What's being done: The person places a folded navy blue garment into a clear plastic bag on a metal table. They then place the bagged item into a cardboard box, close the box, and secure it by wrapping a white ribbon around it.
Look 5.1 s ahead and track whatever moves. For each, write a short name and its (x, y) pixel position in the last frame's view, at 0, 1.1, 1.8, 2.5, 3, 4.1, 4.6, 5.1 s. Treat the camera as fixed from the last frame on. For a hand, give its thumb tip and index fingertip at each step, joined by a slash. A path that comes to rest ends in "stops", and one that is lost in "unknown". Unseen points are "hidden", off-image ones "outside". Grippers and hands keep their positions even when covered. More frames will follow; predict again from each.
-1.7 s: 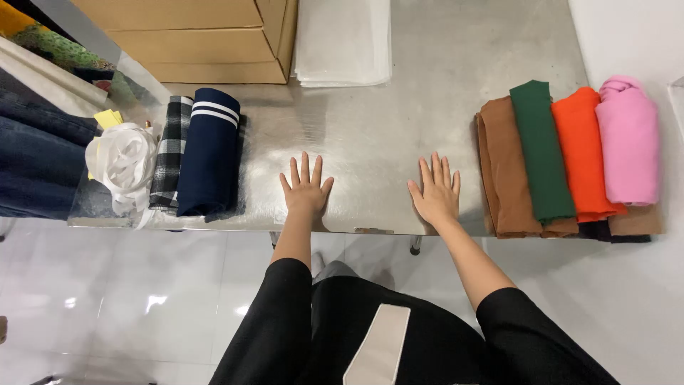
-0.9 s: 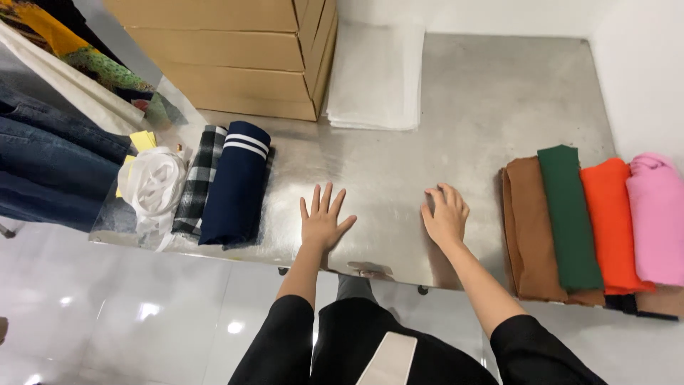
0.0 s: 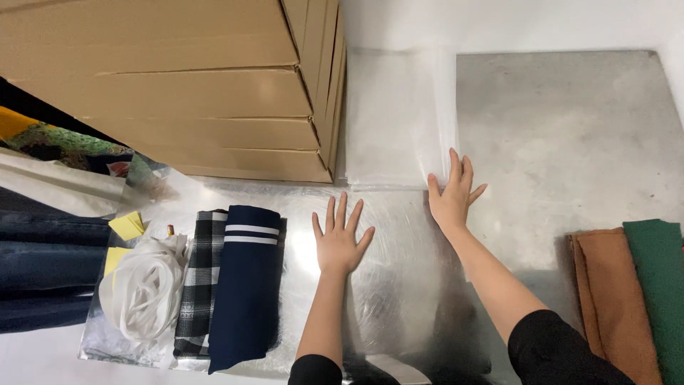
clear plastic bag: (402, 118) (427, 168) (431, 263) (435, 274) (428, 273) (472, 251) (450, 260) (454, 256)
left hand: (374, 228)/(362, 202) (372, 223)/(363, 200) (398, 313)/(403, 319) (419, 326)/(409, 323) (416, 323)/(407, 323) (430, 363)/(424, 366) (381, 326)/(384, 322) (380, 325)/(365, 296)
right hand: (430, 177)/(451, 152) (497, 233)/(493, 237) (519, 324)/(518, 316) (426, 372)/(431, 334) (438, 343)/(432, 334) (626, 200)/(615, 190) (450, 338)/(456, 301) (445, 371)/(443, 339)

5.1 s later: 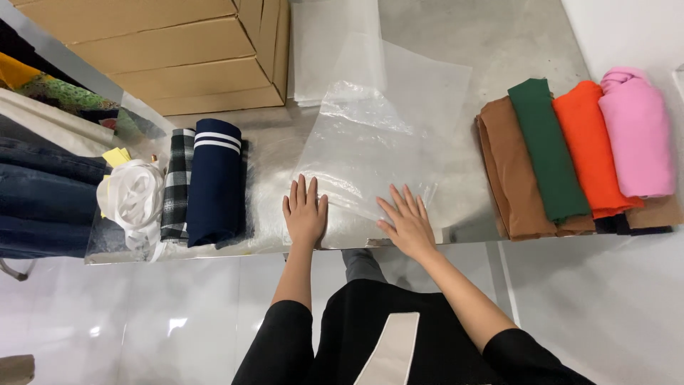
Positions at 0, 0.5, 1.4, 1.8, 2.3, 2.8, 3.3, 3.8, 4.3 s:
clear plastic bag: (381, 134) (375, 136) (346, 162) (340, 164) (341, 165) (344, 169) (351, 162) (352, 164) (342, 149)
left hand: (326, 196)/(315, 180) (326, 202)/(313, 187) (307, 252)/(304, 240) (299, 249)/(298, 244) (294, 252)/(296, 248) (292, 254)/(298, 250) (331, 238)/(333, 215) (341, 227)/(346, 201) (340, 208)/(344, 186)
right hand: (377, 220)/(377, 200) (386, 229)/(383, 219) (402, 259)/(430, 229) (327, 279)/(326, 257) (317, 271)/(328, 246) (393, 256)/(403, 229) (387, 258)/(405, 231) (331, 217)/(336, 188) (323, 136)/(333, 85)

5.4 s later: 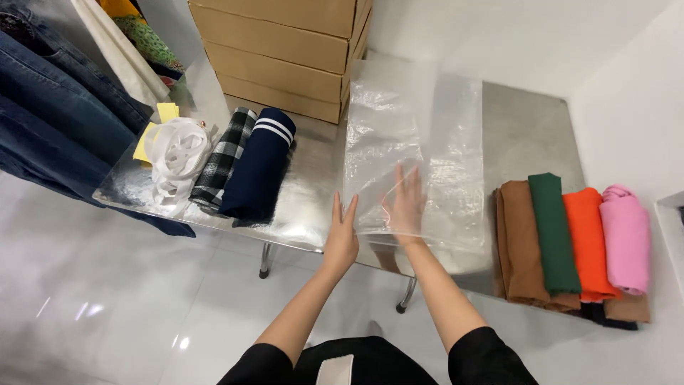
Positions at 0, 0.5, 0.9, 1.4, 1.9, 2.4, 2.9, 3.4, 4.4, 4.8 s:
clear plastic bag: (417, 158) (400, 189) (407, 193) (406, 193) (418, 190) (415, 190) stops
rolled navy garment with white stripes: (259, 165) (259, 165) (259, 165) (259, 165) (259, 165) (259, 165) (259, 165) (262, 165) (291, 182) (329, 181)
left hand: (348, 234)/(356, 193) (346, 253)/(343, 224) (355, 256)/(344, 227) (415, 267)/(424, 237) (481, 278)/(472, 246) (489, 267)/(477, 245) (426, 246)/(428, 233) (282, 198)/(272, 184) (296, 183)/(277, 177) (302, 175)/(303, 180)
right hand: (385, 199)/(400, 161) (409, 268)/(416, 257) (475, 276)/(491, 271) (603, 261)/(599, 251) (640, 256)/(673, 246) (632, 253)/(669, 238) (473, 244)/(465, 232) (366, 252)/(359, 236) (275, 155)/(296, 169) (359, 187)/(330, 183)

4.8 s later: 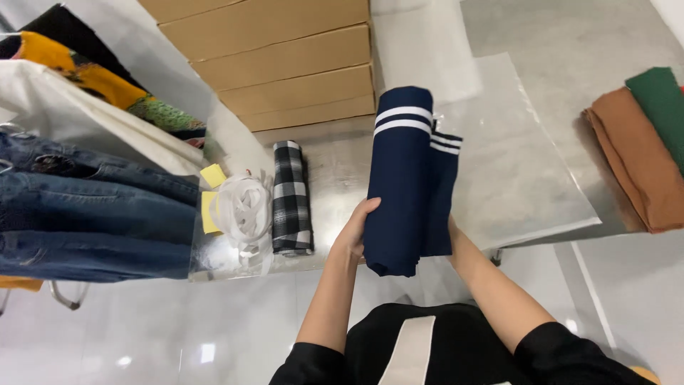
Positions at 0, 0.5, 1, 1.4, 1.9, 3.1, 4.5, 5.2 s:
clear plastic bag: (502, 158) (502, 158) (473, 154) (479, 152) (495, 146) (493, 141) (500, 160) (497, 170)
rolled navy garment with white stripes: (402, 182) (496, 204) (585, 245) (595, 255) (572, 269) (501, 158) (514, 168) (511, 176)
left hand: (386, 195)/(378, 193) (504, 226)/(473, 185) (487, 252)/(489, 230) (471, 237)/(474, 232) (481, 224)/(507, 197) (462, 216)/(495, 179) (453, 244)/(442, 242) (459, 226)/(452, 236)
right hand: (448, 181)/(408, 185) (516, 187)/(483, 195) (574, 225)/(586, 220) (594, 252)/(587, 224) (561, 261)/(553, 235) (522, 150)/(519, 140) (540, 245)/(561, 208) (496, 217)/(492, 196)

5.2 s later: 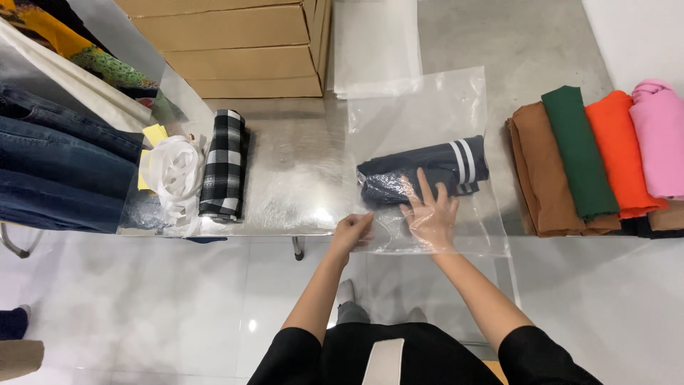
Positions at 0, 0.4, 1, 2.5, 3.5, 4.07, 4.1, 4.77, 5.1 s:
clear plastic bag: (422, 166) (420, 165) (406, 161) (391, 171) (355, 177) (365, 168) (365, 168) (371, 167) (371, 163)
rolled navy garment with white stripes: (422, 171) (418, 169) (389, 132) (374, 116) (374, 116) (371, 120) (371, 120) (377, 121) (380, 119)
left hand: (374, 213)/(370, 222) (377, 216)/(368, 223) (364, 215)/(354, 225) (346, 197)/(348, 200) (284, 185)/(283, 178) (354, 136)/(355, 118) (355, 138)/(355, 116) (353, 156)/(358, 133) (355, 156)/(360, 134)
right hand: (403, 207)/(404, 188) (391, 206)/(396, 181) (370, 162)/(368, 136) (437, 223)/(459, 206) (396, 165)/(410, 137) (379, 139)/(395, 118) (378, 139)/(395, 118) (387, 147)/(396, 118) (389, 147)/(400, 118)

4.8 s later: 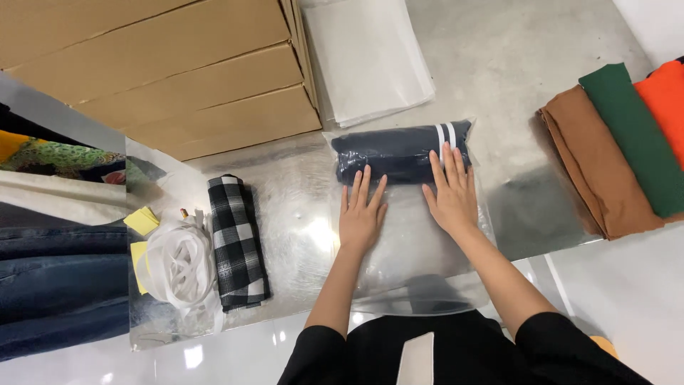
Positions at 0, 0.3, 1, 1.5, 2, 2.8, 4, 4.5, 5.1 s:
clear plastic bag: (411, 214) (410, 208) (413, 207) (411, 214) (412, 209) (416, 216) (455, 253) (439, 248) (429, 240)
left hand: (386, 204)/(386, 177) (387, 202)/(387, 175) (387, 214)/(377, 191) (368, 221)/(354, 199) (354, 247)/(338, 225) (354, 314)/(349, 311) (418, 375)/(429, 384) (403, 370)/(411, 372) (378, 360)/(363, 352)
right hand: (424, 186)/(430, 152) (425, 183)/(432, 150) (385, 213)/(380, 192) (469, 216)/(475, 192) (372, 265)/(368, 241) (486, 264)/(518, 250) (443, 329)/(434, 326) (548, 290)/(539, 285) (525, 332)/(524, 320)

